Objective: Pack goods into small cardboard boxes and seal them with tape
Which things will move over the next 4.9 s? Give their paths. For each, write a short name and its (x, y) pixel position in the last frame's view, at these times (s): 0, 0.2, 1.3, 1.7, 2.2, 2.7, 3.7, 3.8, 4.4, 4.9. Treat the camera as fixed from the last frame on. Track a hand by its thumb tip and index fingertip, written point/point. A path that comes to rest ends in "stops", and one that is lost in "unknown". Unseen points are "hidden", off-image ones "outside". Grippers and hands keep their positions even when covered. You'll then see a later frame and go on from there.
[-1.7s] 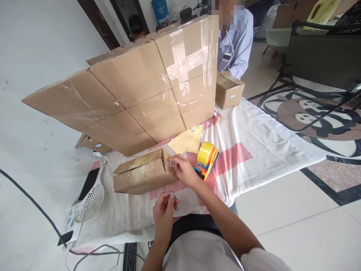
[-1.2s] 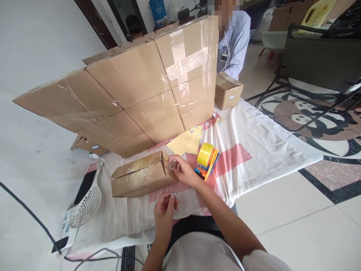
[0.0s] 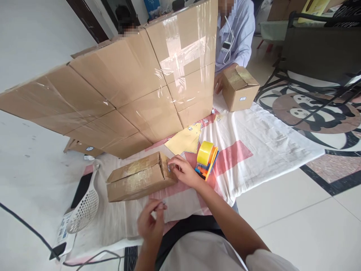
small white and blue sticker: (169, 167) (169, 167) (179, 146) (189, 133) stops
small white and blue sticker: (164, 206) (139, 182) (143, 169) (145, 170) (145, 171) (159, 179) (170, 166) (170, 166) (170, 166) hidden
left hand: (160, 199)/(160, 200) (137, 185)/(137, 184) (140, 170)/(140, 169) (141, 172)/(142, 170) (141, 172)/(141, 171) (158, 182)/(161, 178) (126, 177)/(120, 168) stops
right hand: (173, 167)/(167, 166) (174, 166)/(167, 168) (181, 145)/(178, 147) (184, 131)/(187, 129) (185, 127)/(183, 128) (161, 178)/(158, 181) (171, 162)/(171, 155) (173, 162)/(169, 161) (175, 177)/(167, 162) (175, 183)/(170, 165)

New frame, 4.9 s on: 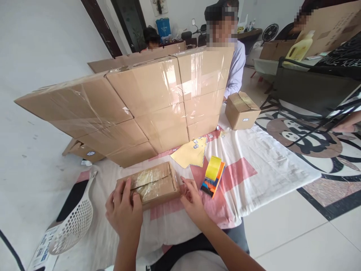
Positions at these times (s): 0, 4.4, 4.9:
brown cardboard box with notched flaps: (85, 151) (12, 192) (113, 208)
left hand: (134, 191)/(130, 178) (50, 209)/(50, 202) (81, 249)/(94, 243)

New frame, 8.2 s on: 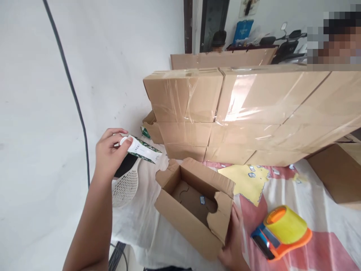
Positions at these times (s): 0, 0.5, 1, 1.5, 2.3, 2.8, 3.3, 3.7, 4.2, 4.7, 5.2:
brown cardboard box with notched flaps: (195, 203) (195, 203) (193, 206) (194, 207) (190, 217) (194, 209) (193, 203) (186, 190) stops
orange and blue tape dispenser with yellow roll: (281, 233) (281, 233) (281, 233) (281, 233) (281, 233) (281, 233) (283, 235) (274, 236) (264, 226) (255, 217) (256, 221)
white and green tube: (142, 149) (195, 190) (194, 214) (194, 214) (194, 214) hidden hidden hidden hidden hidden hidden
left hand: (131, 139)/(130, 147) (199, 175)/(187, 183) (179, 180)/(174, 187) (170, 205)/(163, 181) (161, 219)/(164, 193) (169, 192)/(167, 177) (192, 220)/(194, 198) (205, 231)/(215, 230) unknown
right hand: (209, 235)/(228, 204) (212, 237)/(231, 208) (213, 240)/(230, 212) (225, 245)/(225, 222) (222, 216)/(215, 204) (231, 219)/(215, 211) (317, 229)/(321, 230) (272, 225)/(271, 229) unknown

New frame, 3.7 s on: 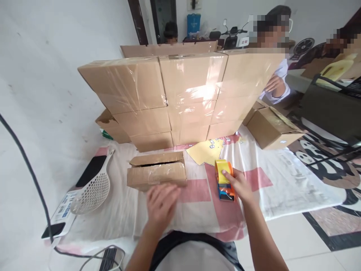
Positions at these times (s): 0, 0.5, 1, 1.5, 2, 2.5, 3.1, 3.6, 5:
orange and blue tape dispenser with yellow roll: (225, 180) (219, 176) (212, 173) (212, 174) (212, 172) (213, 173) (215, 174) (215, 175) (215, 179)

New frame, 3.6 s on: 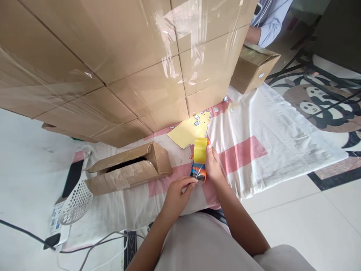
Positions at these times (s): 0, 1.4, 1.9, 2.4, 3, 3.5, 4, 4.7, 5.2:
orange and blue tape dispenser with yellow roll: (200, 158) (198, 164) (199, 161) (193, 163) (189, 163) (186, 164) (197, 158) (184, 160) (190, 151)
crumpled strip of clear tape: hidden hidden hidden hidden hidden hidden (193, 181) (191, 172) (189, 165)
left hand: (194, 183)/(200, 183) (194, 191)/(201, 185) (185, 186)/(182, 172) (189, 185)/(190, 175) (192, 184)/(189, 196) (188, 191)/(191, 198) (188, 196)/(191, 185) (188, 169)/(191, 169) (190, 166)/(193, 170)
right hand: (209, 145)/(198, 146) (214, 147)/(197, 152) (218, 145)/(199, 142) (199, 150)/(193, 152) (191, 147)/(187, 152) (186, 147)/(185, 154) (198, 142)/(196, 145) (176, 152)/(179, 152) (199, 135)/(191, 146)

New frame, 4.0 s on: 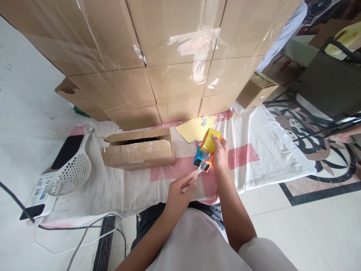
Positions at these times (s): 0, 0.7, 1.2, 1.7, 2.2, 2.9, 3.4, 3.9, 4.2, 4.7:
orange and blue tape dispenser with yellow roll: (207, 149) (201, 146) (203, 142) (209, 142) (209, 143) (221, 142) (222, 144) (216, 146) (214, 148) (253, 164)
crumpled strip of clear tape: (200, 169) (200, 160) (200, 153) (201, 155) (201, 144) (205, 155) (204, 164) (196, 171) (195, 174) (185, 178)
left hand: (195, 181)/(197, 172) (198, 157)/(199, 158) (201, 154)/(203, 158) (197, 156)/(189, 140) (202, 150)/(199, 160) (195, 164)/(194, 172) (201, 183)/(195, 179) (186, 186)/(187, 190) (188, 185)/(191, 184) (186, 192)/(189, 199)
right hand: (212, 134)/(208, 138) (196, 137)/(195, 140) (214, 129)/(203, 138) (224, 129)/(210, 129) (222, 131)/(209, 129) (238, 133)/(222, 131) (237, 135)/(223, 131) (220, 137)/(215, 137) (222, 136)/(215, 137) (263, 142)/(238, 146)

